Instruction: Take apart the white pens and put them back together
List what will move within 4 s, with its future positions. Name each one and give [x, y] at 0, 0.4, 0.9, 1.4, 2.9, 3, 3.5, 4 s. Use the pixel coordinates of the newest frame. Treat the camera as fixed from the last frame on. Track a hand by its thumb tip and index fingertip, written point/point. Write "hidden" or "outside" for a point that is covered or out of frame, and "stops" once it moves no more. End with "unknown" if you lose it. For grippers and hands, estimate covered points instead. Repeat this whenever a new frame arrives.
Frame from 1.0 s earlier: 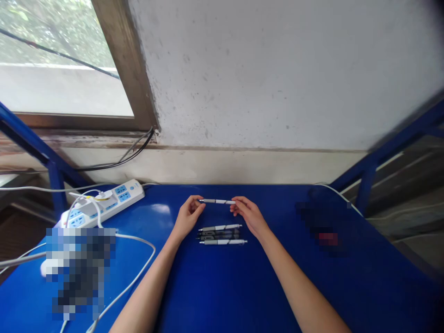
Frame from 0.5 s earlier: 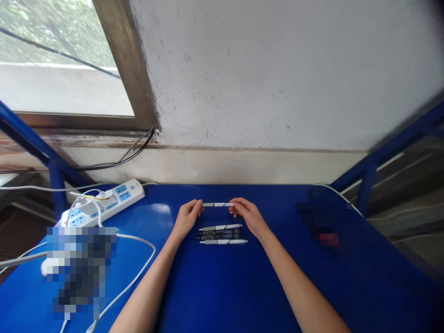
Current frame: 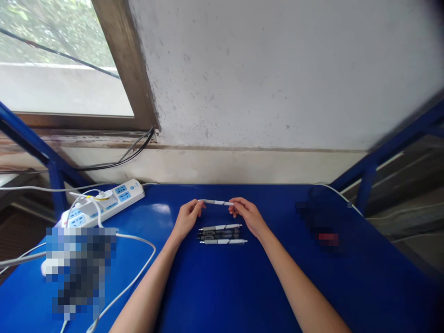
right hand: [235, 202]/[230, 202] [236, 201]/[231, 201] [235, 203]/[230, 203] [241, 199]/[231, 196] [235, 206]/[232, 202] [236, 206]/[233, 202] [237, 205]/[233, 200] [225, 223]/[224, 222]

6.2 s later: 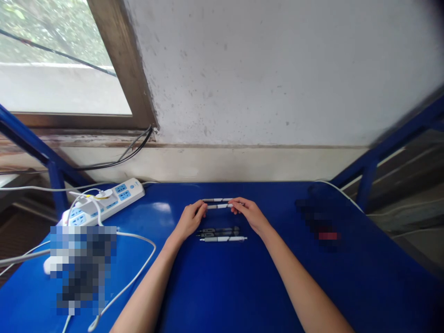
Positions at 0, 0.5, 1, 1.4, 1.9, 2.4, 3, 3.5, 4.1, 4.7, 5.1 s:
white pen with grey grip: [222, 206] [222, 208] [224, 204] [229, 198] [229, 198] [228, 198] [229, 198] [239, 193] stops
grey pen grip section: [212, 207] [211, 212] [211, 206] [206, 204] [205, 203] [206, 203] [203, 202] [203, 196] [199, 194] stops
left hand: [207, 205]/[208, 213] [208, 206]/[207, 213] [206, 203]/[206, 208] [202, 200]/[202, 203] [202, 200]/[201, 203] [202, 200]/[201, 203] [200, 199]/[199, 202] [200, 199]/[198, 201] [199, 197]/[199, 193] [202, 200]/[200, 196] [203, 200]/[201, 198]
right hand: [233, 202]/[228, 203] [233, 203]/[229, 200] [236, 200]/[233, 197] [242, 197]/[239, 196] [241, 197]/[237, 198] [240, 197]/[237, 198] [240, 197]/[237, 198] [242, 197]/[237, 194] [243, 194]/[236, 194] [238, 199]/[236, 198] [237, 201]/[237, 198]

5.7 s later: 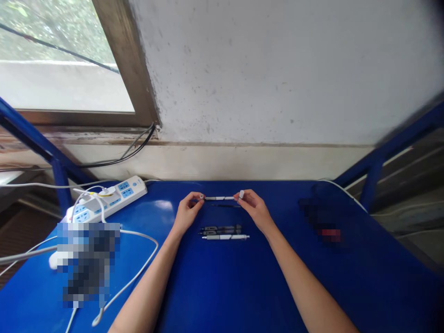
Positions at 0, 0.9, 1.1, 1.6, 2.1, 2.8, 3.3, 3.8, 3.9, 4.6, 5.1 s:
grey pen grip section: [201, 196] [203, 194] [204, 196] [206, 199] [205, 195] [207, 196] [208, 198] [209, 202] [210, 203] [208, 198] [206, 193]
thin ink refill: [224, 205] [224, 205] [224, 205] [224, 206] [224, 201] [223, 200] [224, 200] [223, 201] [224, 201] [221, 197] [215, 186]
left hand: [205, 200]/[204, 198] [203, 197]/[203, 194] [203, 198]/[204, 196] [200, 194]/[203, 210] [203, 196]/[203, 197] [203, 196]/[207, 204] [205, 199]/[207, 198] [205, 198]/[204, 208] [205, 198]/[203, 211] [207, 202]/[204, 199] [202, 196]/[204, 199]
right hand: [239, 200]/[238, 196] [245, 199]/[242, 196] [241, 200]/[237, 198] [233, 208]/[230, 207] [233, 206]/[232, 209] [232, 204]/[232, 208] [234, 201]/[233, 204] [239, 195]/[233, 205] [237, 196]/[237, 212] [246, 200]/[242, 194] [250, 194]/[246, 197]

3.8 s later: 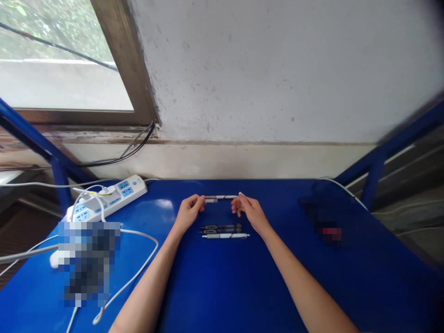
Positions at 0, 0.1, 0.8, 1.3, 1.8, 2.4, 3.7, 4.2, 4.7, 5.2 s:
white pen with grey grip: [241, 194] [241, 194] [245, 196] [246, 191] [231, 193] [227, 197] [223, 199] stops
grey pen grip section: [210, 201] [210, 202] [208, 197] [206, 192] [210, 197] [211, 198] [212, 198] [211, 199] stops
thin ink refill: [223, 200] [224, 200] [221, 195] [215, 185] [221, 192] [221, 197] hidden hidden hidden hidden
left hand: [206, 197]/[204, 207] [205, 196]/[203, 210] [207, 200]/[204, 198] [202, 194]/[204, 198] [204, 196]/[206, 204] [205, 197]/[206, 199] [207, 198]/[208, 197] [206, 197]/[205, 209] [209, 201]/[208, 202] [208, 199]/[206, 205]
right hand: [239, 193]/[233, 204] [238, 195]/[238, 210] [246, 199]/[242, 193] [251, 193]/[246, 195] [241, 196]/[236, 200] [242, 195]/[237, 197] [238, 196]/[233, 204] stops

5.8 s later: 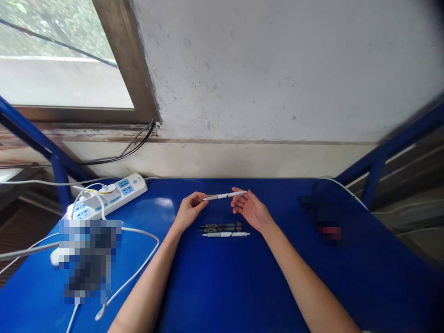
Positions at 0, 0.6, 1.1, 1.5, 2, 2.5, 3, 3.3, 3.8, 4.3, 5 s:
translucent black pen: [222, 225] [222, 225] [222, 225] [222, 225] [222, 225] [222, 225] [222, 224] [223, 218] [222, 209] stops
left hand: [209, 201]/[208, 198] [210, 202]/[209, 201] [207, 204]/[209, 202] [204, 204]/[207, 202] [203, 201]/[205, 201] [216, 210]/[211, 220] [216, 222]/[215, 222] [214, 215]/[213, 219] [208, 210]/[208, 210] [207, 207]/[208, 214] [208, 207]/[208, 216]
right hand: [247, 190]/[235, 189] [245, 191]/[236, 192] [236, 201]/[235, 203] [238, 203]/[239, 204] [237, 200]/[236, 203] [225, 217]/[228, 221] [225, 217]/[227, 220] [231, 217]/[228, 213] [236, 207]/[230, 207] [238, 206]/[232, 206] [239, 205]/[233, 205]

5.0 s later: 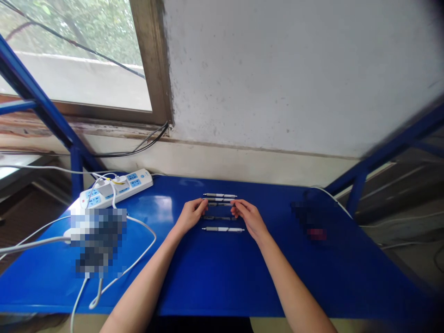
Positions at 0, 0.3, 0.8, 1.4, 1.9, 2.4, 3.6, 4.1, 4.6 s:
translucent black pen: [220, 204] [220, 204] [223, 201] [232, 200] [237, 197] [240, 196] [244, 197] [245, 202] [251, 204]
black pen grip section: [212, 204] [211, 204] [209, 201] [207, 202] [199, 198] [206, 195] [203, 192] [204, 197] [202, 198]
left hand: [209, 202]/[208, 210] [207, 199]/[207, 212] [204, 196]/[203, 206] [204, 197]/[204, 200] [196, 193]/[197, 196] [202, 196]/[201, 197] [203, 199]/[205, 195] [200, 204]/[201, 201] [198, 200]/[203, 201]
right hand: [236, 202]/[231, 203] [237, 202]/[233, 201] [240, 200]/[236, 200] [244, 201]/[242, 200] [246, 201]/[244, 198] [245, 199]/[243, 199] [247, 200]/[245, 201] [250, 206]/[248, 207] [233, 209]/[230, 207]

